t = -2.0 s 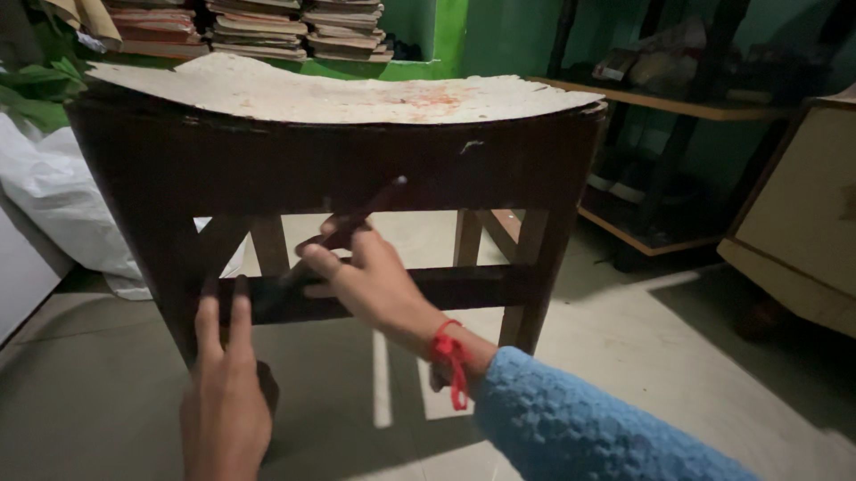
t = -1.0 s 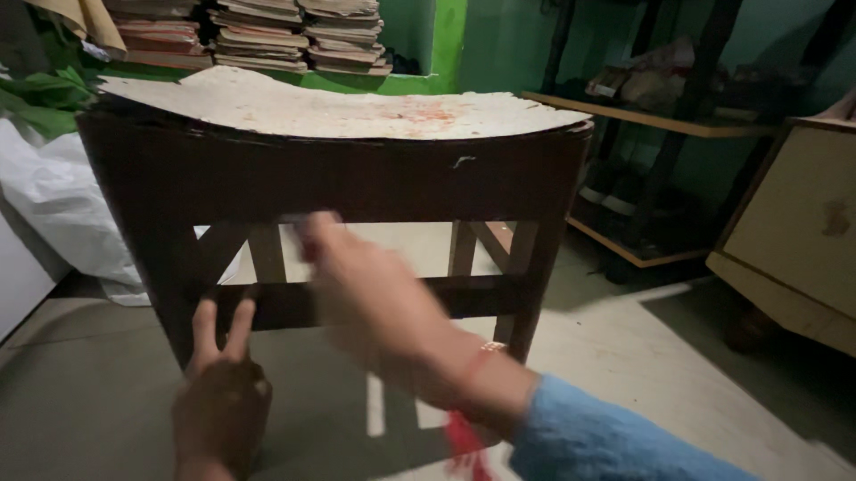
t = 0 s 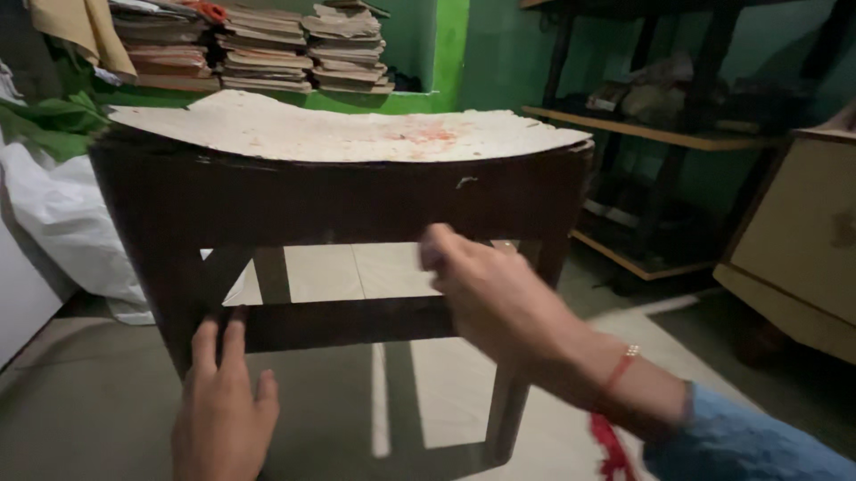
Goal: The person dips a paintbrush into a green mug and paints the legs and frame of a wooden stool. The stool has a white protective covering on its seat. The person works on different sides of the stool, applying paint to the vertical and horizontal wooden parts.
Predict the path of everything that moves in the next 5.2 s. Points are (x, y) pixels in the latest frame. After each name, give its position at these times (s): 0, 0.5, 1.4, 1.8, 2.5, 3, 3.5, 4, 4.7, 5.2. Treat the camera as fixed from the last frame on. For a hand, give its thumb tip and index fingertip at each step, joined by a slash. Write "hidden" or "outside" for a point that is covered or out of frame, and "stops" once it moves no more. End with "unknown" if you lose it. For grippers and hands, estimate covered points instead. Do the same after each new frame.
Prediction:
paintbrush with maroon handle: (431, 255) (259, 277) (510, 254) (416, 254) (470, 263) (420, 346) (362, 396) (336, 359) (370, 383) (507, 394)
left hand: (266, 373)/(230, 317) (291, 374)/(218, 303) (276, 383)/(230, 329) (275, 388)/(224, 324) (279, 390)/(237, 329) (272, 393)/(230, 335) (261, 370)/(253, 349) (238, 382)/(233, 354) (243, 374)/(239, 354) (327, 364)/(322, 351)
right hand: (446, 279)/(432, 264) (243, 297)/(249, 272) (504, 275)/(496, 253) (404, 269)/(413, 251) (472, 289)/(469, 264) (389, 356)/(384, 333) (370, 380)/(350, 385) (347, 349)/(323, 355) (373, 365)/(354, 369) (509, 372)/(498, 374)

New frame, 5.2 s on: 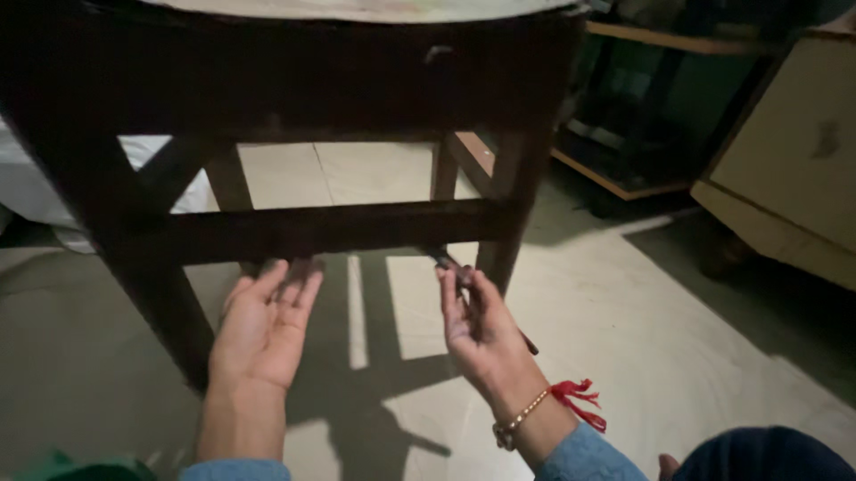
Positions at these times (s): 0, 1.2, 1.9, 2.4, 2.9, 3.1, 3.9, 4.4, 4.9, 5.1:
paintbrush with maroon handle: (475, 293) (493, 289) (391, 281) (400, 282) (441, 269) (547, 207) (484, 304) (330, 312) (565, 290) (491, 282)
left hand: (279, 266)/(274, 254) (280, 261)/(295, 253) (240, 262)/(267, 246) (241, 262)/(272, 247) (260, 257)/(269, 245) (285, 253)/(294, 246) (327, 276)/(316, 264) (302, 273)/(285, 255) (310, 272)/(274, 246) (321, 279)/(275, 244)
right hand: (477, 271)/(466, 273) (490, 273)/(475, 267) (387, 259)/(376, 271) (390, 259)/(382, 268) (433, 253)/(421, 252) (503, 203)/(494, 184) (463, 284)/(453, 274) (312, 305)/(296, 290) (526, 276)/(517, 257) (467, 269)/(457, 249)

